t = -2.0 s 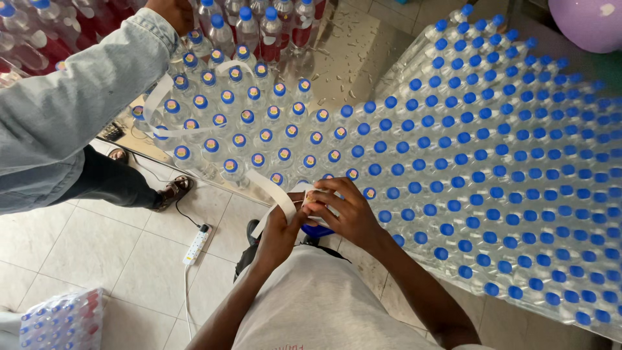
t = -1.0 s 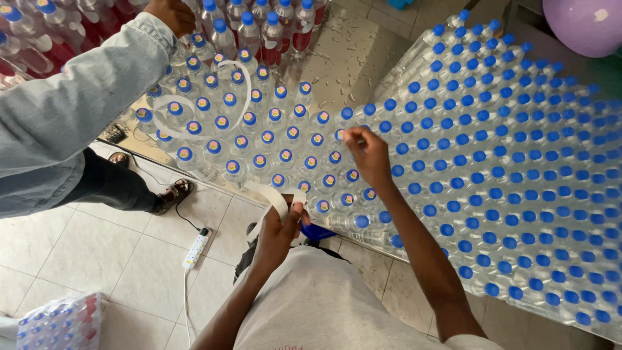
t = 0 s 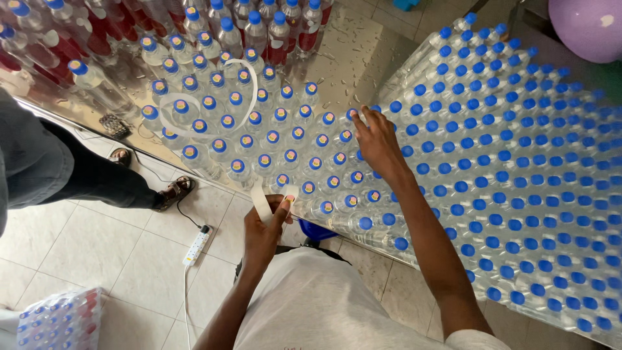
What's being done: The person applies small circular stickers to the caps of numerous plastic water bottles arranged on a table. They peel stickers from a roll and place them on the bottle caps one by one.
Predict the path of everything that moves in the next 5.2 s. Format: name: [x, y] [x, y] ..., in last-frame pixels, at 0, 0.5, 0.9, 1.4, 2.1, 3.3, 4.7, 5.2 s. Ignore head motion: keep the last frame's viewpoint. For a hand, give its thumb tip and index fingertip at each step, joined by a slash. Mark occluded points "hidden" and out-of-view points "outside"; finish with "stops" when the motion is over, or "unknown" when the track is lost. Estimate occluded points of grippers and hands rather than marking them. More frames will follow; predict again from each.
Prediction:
white sticker backing strip: [264, 206] [278, 207] [282, 206] [287, 207] [284, 212] [299, 206] [290, 208] [286, 208]
small round sticker: hidden hidden hidden [318, 211] [383, 110] [375, 110] stops
left hand: [287, 202]/[286, 201] [295, 205]/[295, 197] [311, 206]/[308, 202] [319, 212]/[316, 208] [309, 216]/[308, 215] [320, 206]/[323, 194] [313, 213]/[315, 207] [310, 212]/[311, 207]
right hand: [358, 133]/[353, 116] [309, 216]/[306, 201] [316, 208]/[313, 197] [321, 217]/[320, 207] [387, 110]/[386, 107] [337, 200]/[339, 189] [377, 129]/[378, 127] [371, 140]/[368, 134]

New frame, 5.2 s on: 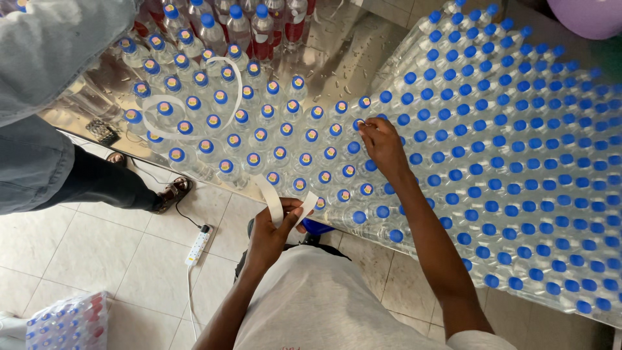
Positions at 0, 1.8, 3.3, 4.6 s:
white sticker backing strip: [276, 206] [170, 191] hidden hidden
short strip of round stickers: hidden hidden [323, 214] [333, 242]
left hand: [300, 209]/[301, 204] [172, 189]/[197, 177] [321, 213]/[319, 212] [326, 246]/[328, 246]

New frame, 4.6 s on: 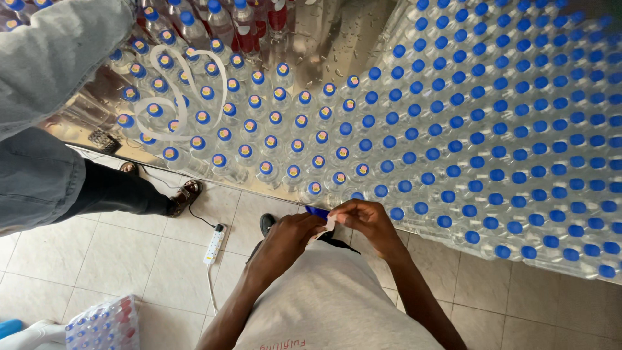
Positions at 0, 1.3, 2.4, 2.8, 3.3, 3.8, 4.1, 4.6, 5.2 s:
short strip of round stickers: [328, 223] [310, 195] [327, 209] [314, 203] [298, 197] [312, 184] [325, 180] [331, 195] [326, 189]
left hand: [321, 227]/[323, 227] [303, 201]/[313, 193] [323, 208]/[329, 210] [308, 207]/[314, 208] [291, 208]/[300, 195] [307, 195]/[312, 183] [321, 193]/[324, 186] [327, 197]/[333, 198] [322, 194]/[325, 198]
right hand: [338, 215]/[334, 211] [371, 162]/[363, 149] [331, 207]/[329, 203] [350, 134]/[352, 130] [349, 128]/[347, 126] [347, 163]/[341, 155] [327, 192]/[325, 177] [336, 196]/[333, 192] [380, 122]/[379, 118]

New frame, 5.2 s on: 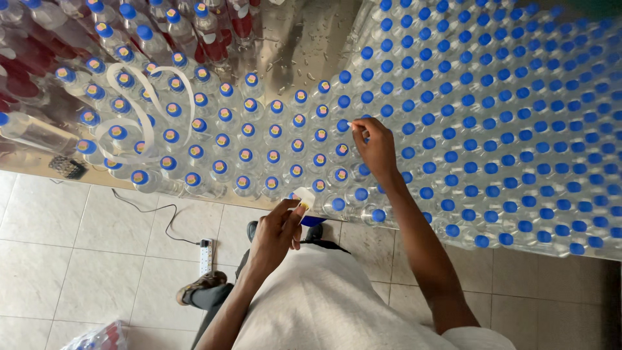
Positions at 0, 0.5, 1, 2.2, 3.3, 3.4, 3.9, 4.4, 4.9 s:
short strip of round stickers: [304, 201] [273, 192] [306, 186] [310, 204] [307, 189] [309, 186] [321, 199] [320, 204] [332, 197]
left hand: [301, 208]/[305, 210] [268, 202]/[279, 193] [300, 197]/[305, 188] [303, 209]/[307, 209] [297, 204]/[303, 192] [303, 201]/[308, 193] [324, 205]/[327, 204] [327, 211]/[330, 213] [319, 217]/[330, 212]
right hand: [353, 127]/[352, 123] [345, 129]/[343, 125] [316, 188]/[314, 177] [350, 113]/[349, 108] [354, 140]/[353, 127] [335, 177]/[334, 166] [327, 206]/[327, 192] [332, 212]/[330, 206] [354, 192]/[353, 187]

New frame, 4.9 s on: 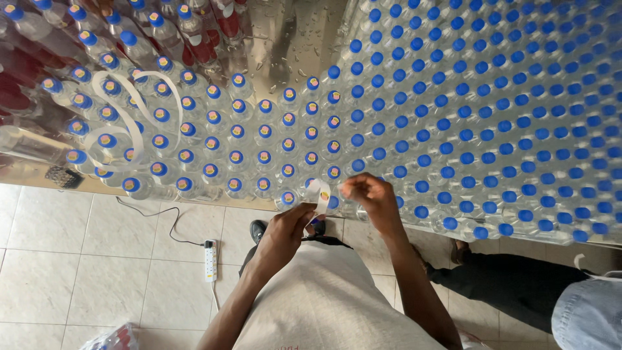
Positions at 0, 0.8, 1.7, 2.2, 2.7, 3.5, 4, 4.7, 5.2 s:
short strip of round stickers: [322, 195] [306, 200] [309, 206] [307, 205] [312, 198] [307, 199] [309, 201] [318, 199] [324, 200]
left hand: [309, 216]/[321, 210] [302, 207]/[313, 201] [307, 203]/[295, 230] [300, 193]/[312, 206] [305, 197]/[310, 198] [303, 196]/[304, 196] [306, 195]/[308, 195] [324, 206]/[323, 212] [330, 205]/[325, 210]
right hand: [345, 190]/[344, 184] [362, 176]/[357, 166] [313, 214]/[309, 214] [316, 224]/[315, 222] [318, 222]/[317, 209] [331, 222]/[338, 198] [327, 219]/[340, 202] [334, 224]/[344, 204] [341, 230]/[337, 227]

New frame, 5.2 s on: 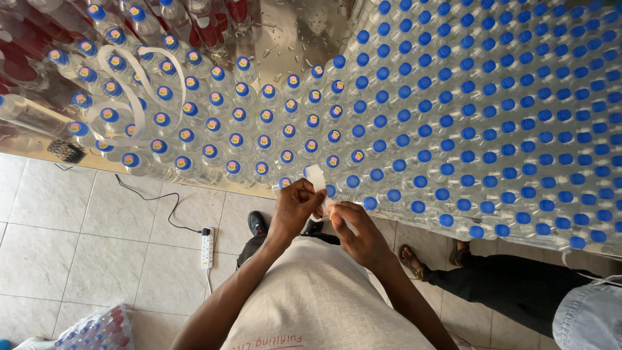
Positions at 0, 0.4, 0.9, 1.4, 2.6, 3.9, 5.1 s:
short strip of round stickers: [319, 187] [322, 186] [351, 188] [376, 199] [314, 236] [302, 232] [289, 231]
left hand: [325, 193]/[320, 197] [326, 188]/[322, 187] [346, 202]/[345, 184] [375, 215]/[370, 199] [309, 239]/[315, 230] [294, 232]/[303, 225] [282, 231]/[292, 224]
right hand: [334, 218]/[329, 212] [338, 223]/[360, 204] [353, 214]/[390, 193] [379, 226]/[413, 204] [328, 192]/[349, 152] [360, 183]/[390, 155] [379, 179]/[408, 160]

